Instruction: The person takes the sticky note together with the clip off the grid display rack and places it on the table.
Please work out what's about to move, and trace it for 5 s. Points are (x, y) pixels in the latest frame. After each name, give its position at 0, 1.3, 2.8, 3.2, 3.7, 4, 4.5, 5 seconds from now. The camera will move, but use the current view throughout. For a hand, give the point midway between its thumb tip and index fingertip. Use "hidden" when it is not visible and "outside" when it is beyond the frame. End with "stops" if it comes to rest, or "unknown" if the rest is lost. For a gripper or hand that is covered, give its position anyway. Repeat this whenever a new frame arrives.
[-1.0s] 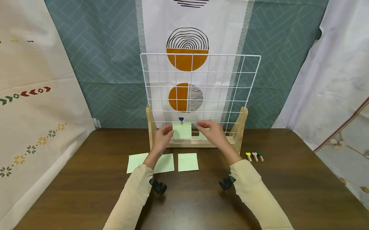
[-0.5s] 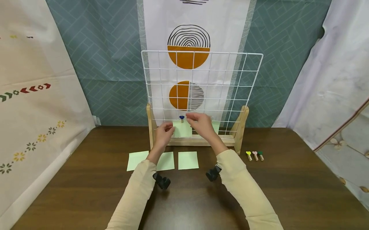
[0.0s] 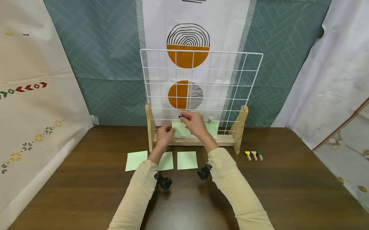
light green sticky note: (181, 129) (181, 129) (180, 131) (176, 132) (177, 135) (183, 140) (191, 147) (200, 153)
blue heart wooden clip: (181, 118) (181, 119) (183, 115) (185, 117) (193, 119) (200, 122) (212, 131) (226, 134)
left hand: (172, 127) (171, 127) (171, 129) (166, 130) (167, 135) (172, 139) (181, 145) (189, 150)
right hand: (179, 115) (179, 116) (181, 114) (182, 116) (190, 117) (196, 121) (209, 130) (224, 135)

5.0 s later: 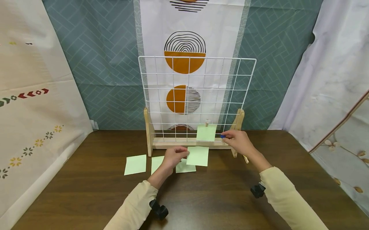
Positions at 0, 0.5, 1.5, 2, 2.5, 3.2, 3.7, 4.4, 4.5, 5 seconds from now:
light green sticky note: (198, 156) (205, 157) (205, 161) stops
blue heart wooden clip: (223, 137) (236, 145) (260, 152) (262, 156) stops
left hand: (187, 153) (195, 156) (195, 158) (194, 159) (191, 157) (186, 158) (186, 149) (192, 132) (193, 132) (197, 129)
right hand: (221, 138) (235, 144) (259, 151) (261, 156) (261, 155) (255, 148) (242, 137) (217, 124) (215, 123) (207, 119)

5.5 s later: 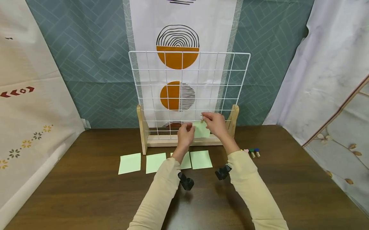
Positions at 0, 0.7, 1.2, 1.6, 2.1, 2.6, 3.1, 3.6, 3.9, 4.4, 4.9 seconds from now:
light green sticky note: (201, 130) (201, 130) (202, 130) (201, 131) (199, 130) (202, 137) (207, 147) (215, 152) (219, 155) (222, 156) (222, 159)
white heart wooden clip: (202, 119) (202, 119) (202, 119) (202, 117) (206, 117) (214, 119) (224, 126) (237, 134) (247, 138) (261, 145) (263, 151)
left hand: (192, 125) (193, 126) (192, 127) (191, 128) (190, 127) (191, 135) (196, 144) (204, 149) (209, 152) (211, 155) (210, 157)
right hand: (201, 115) (200, 117) (200, 117) (201, 114) (204, 115) (211, 118) (222, 125) (235, 132) (246, 136) (259, 143) (263, 151)

